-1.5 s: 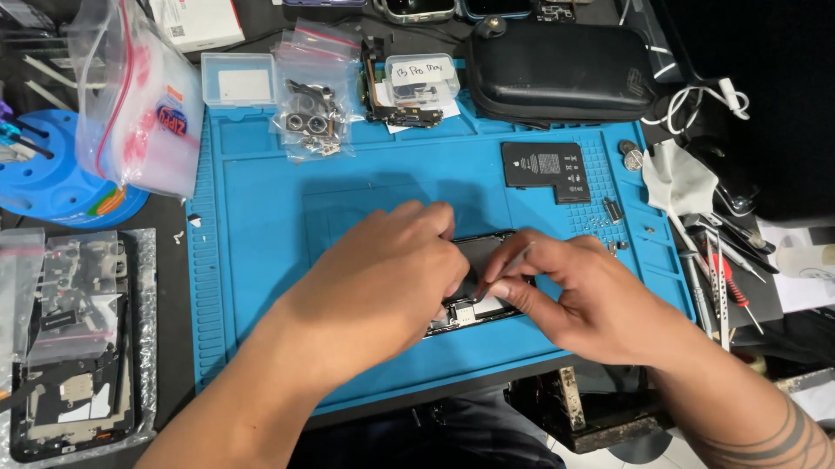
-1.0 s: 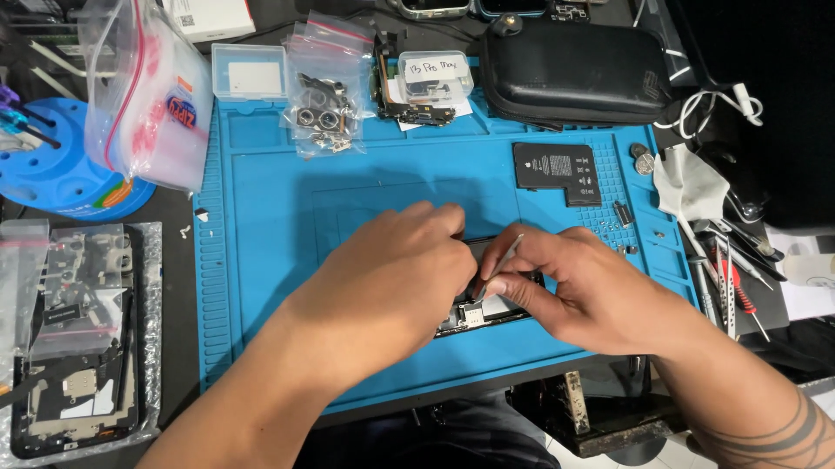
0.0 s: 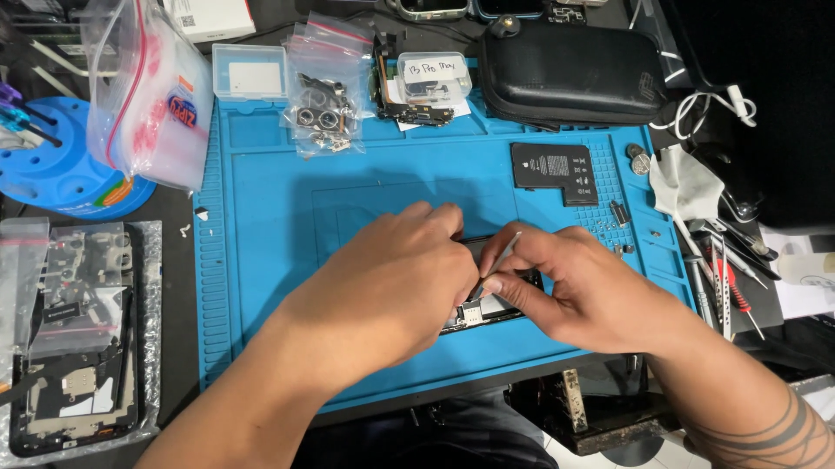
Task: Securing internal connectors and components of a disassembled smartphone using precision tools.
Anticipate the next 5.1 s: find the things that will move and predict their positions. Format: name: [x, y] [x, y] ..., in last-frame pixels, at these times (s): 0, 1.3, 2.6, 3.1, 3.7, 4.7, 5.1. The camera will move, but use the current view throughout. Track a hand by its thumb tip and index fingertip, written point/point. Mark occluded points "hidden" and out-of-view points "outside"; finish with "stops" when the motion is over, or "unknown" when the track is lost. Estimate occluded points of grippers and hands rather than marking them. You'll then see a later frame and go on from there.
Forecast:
flat metal pry tool: [497, 263] [501, 268] [507, 267] [512, 264] [523, 260] [521, 297] [518, 313]
left hand: [427, 285]/[418, 317] [413, 289]/[418, 315] [460, 306]/[441, 301] [462, 309]/[440, 296] [462, 299]/[439, 300] [433, 274]/[439, 299] [436, 275]/[434, 306]
right hand: [487, 284]/[489, 275] [488, 292]/[501, 292] [497, 290]/[507, 291] [501, 290]/[511, 291] [506, 282]/[533, 287] [506, 320]/[502, 308] [510, 325]/[506, 319]

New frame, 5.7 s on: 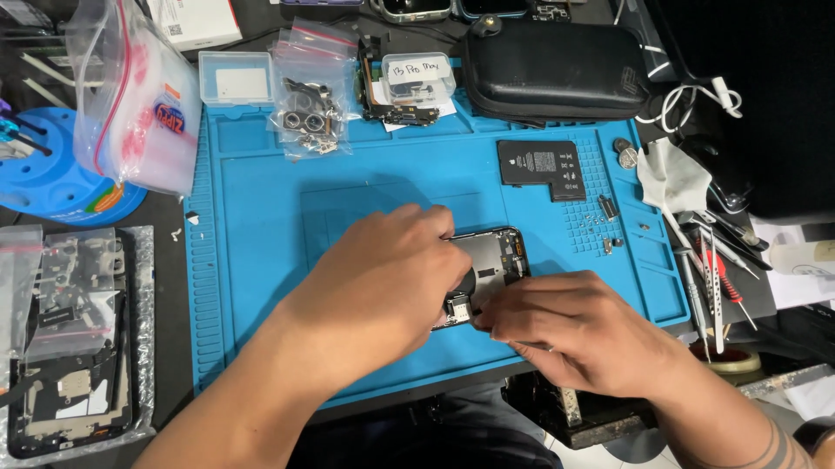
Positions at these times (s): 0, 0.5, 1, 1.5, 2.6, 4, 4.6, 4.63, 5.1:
opened smartphone housing: [463, 280] [461, 280] [460, 281] [464, 279] [464, 281] [465, 280] [470, 278] [471, 277] [479, 273]
flat metal pry tool: [511, 335] [525, 316] [527, 272] [514, 285] [498, 257] [498, 256] [504, 256] [505, 256] [516, 260]
left hand: [419, 301]/[421, 308] [413, 277]/[425, 305] [412, 284]/[407, 312] [419, 284]/[414, 314] [412, 287]/[416, 316] [412, 289]/[418, 317] [436, 280]/[430, 307] [438, 279]/[434, 306] [449, 286]/[445, 311]
right hand: [509, 344]/[492, 331] [513, 331]/[509, 323] [509, 290]/[505, 288] [516, 296]/[484, 284] [488, 264]/[479, 277] [491, 264]/[482, 273] [491, 269]/[485, 276] [491, 268]/[487, 278] [496, 275]/[487, 269]

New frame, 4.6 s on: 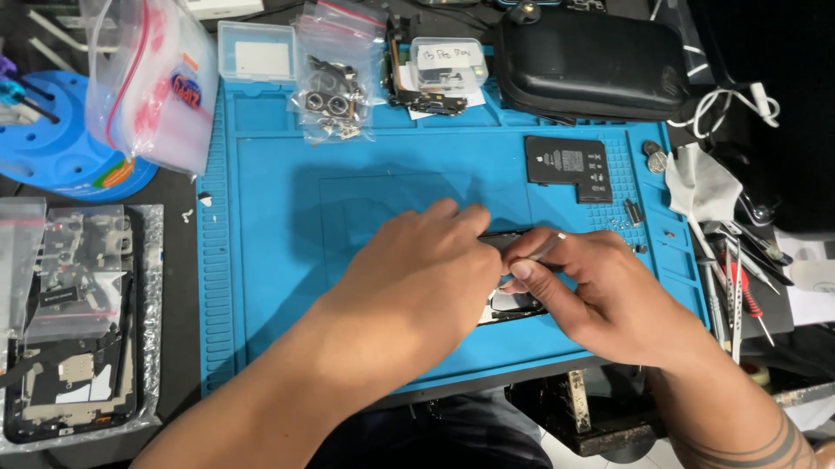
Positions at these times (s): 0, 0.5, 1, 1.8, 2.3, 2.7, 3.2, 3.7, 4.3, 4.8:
opened smartphone housing: [492, 278] [500, 273] [490, 276] [466, 283] [466, 283] [466, 283] [466, 283] [466, 283] [466, 283] [479, 277]
flat metal pry tool: [532, 258] [543, 263] [602, 253] [602, 299] stops
black lanyard with SIM ejector pin: hidden hidden hidden hidden hidden hidden hidden [417, 427] [541, 418] [529, 447]
left hand: [460, 278]/[454, 305] [470, 285]/[464, 311] [435, 293]/[447, 320] [501, 265]/[487, 245] [536, 275]/[534, 264] [495, 197]/[468, 212] [497, 198]/[485, 203] [501, 221]/[494, 215] [514, 268]/[501, 239] [452, 358]/[480, 248]
right hand: [521, 271]/[514, 280] [523, 277]/[512, 270] [611, 256]/[591, 251] outside outside/[489, 462] [289, 419]/[288, 407] [326, 437]/[323, 435] [523, 443]/[514, 434] [621, 432]/[616, 429] [686, 405]/[681, 381]

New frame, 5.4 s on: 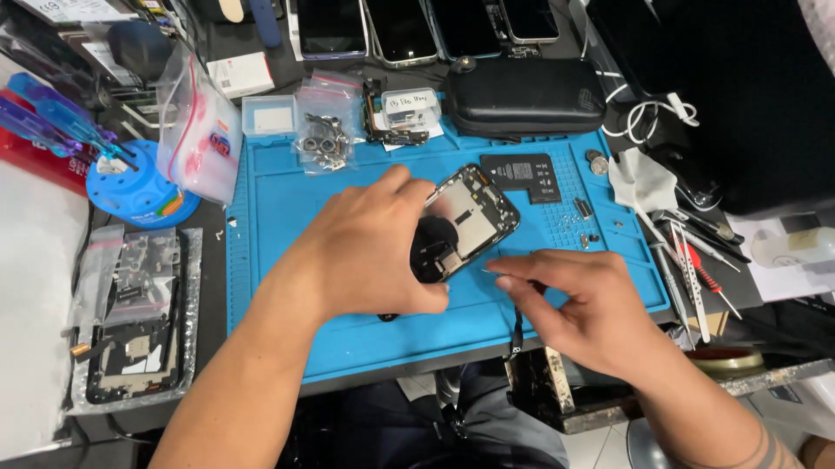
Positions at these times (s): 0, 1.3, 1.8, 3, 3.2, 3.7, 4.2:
opened smartphone housing: [446, 237] [468, 219] [456, 237] [459, 269] stops
black lanyard with SIM ejector pin: [517, 332] [518, 338] [578, 366] [530, 377] stops
left hand: [437, 298]/[433, 228] [468, 276]/[433, 203] [431, 286]/[426, 229] [446, 301]/[445, 260] [444, 298]/[442, 264] [442, 293]/[447, 266] [442, 294]/[447, 269]
right hand: [503, 286]/[492, 276] [498, 263]/[504, 272] [630, 376]/[611, 368] [494, 299]/[483, 284] [494, 300]/[490, 293] [493, 296]/[492, 293] [486, 295]/[480, 284]

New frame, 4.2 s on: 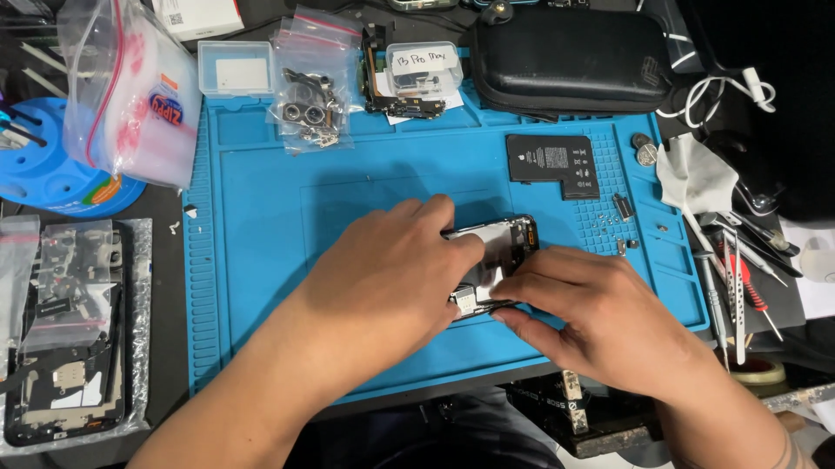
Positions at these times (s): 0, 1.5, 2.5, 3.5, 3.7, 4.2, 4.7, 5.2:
opened smartphone housing: [470, 271] [462, 268] [448, 279] [460, 270] [460, 267] [455, 261] [464, 264] [469, 265]
silver SIM card reader module: [465, 300] [463, 290] [461, 276] [635, 233] [610, 261] [602, 250] [604, 260] [604, 260]
left hand: [444, 303]/[451, 273] [454, 301]/[446, 267] [443, 298]/[429, 284] [438, 320]/[421, 263] [417, 335]/[412, 265] [416, 332]/[420, 258] [429, 314]/[436, 308] [435, 295]/[426, 311]
right hand: [499, 315]/[492, 299] [480, 304]/[463, 274] [476, 282]/[464, 266] [637, 257]/[635, 224] [623, 277]/[622, 249] [616, 271]/[608, 240] [519, 328]/[523, 318] [480, 329]/[478, 315]

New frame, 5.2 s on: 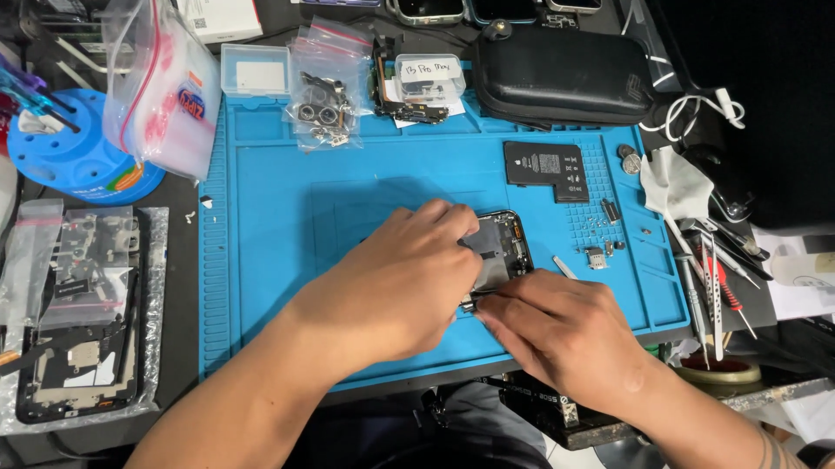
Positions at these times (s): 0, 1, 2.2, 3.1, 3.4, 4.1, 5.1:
opened smartphone housing: [472, 261] [476, 252] [464, 278] [461, 284] [462, 290] [463, 287] [457, 290]
flat metal pry tool: [565, 268] [565, 268] [565, 268] [813, 324] hidden hidden hidden
small SIM card tray: [470, 305] [473, 302] [617, 270] stops
left hand: [440, 289]/[431, 303] [449, 301]/[463, 248] [415, 321]/[455, 282] [416, 334]/[411, 293] [415, 333]/[412, 292] [400, 324]/[460, 246] [479, 343]/[466, 202]
right hand: [484, 318]/[482, 306] [467, 322]/[486, 306] [626, 288]/[624, 278] [775, 326]/[775, 307] [748, 299]/[749, 292] [700, 314]/[692, 294] [720, 293]/[721, 276]

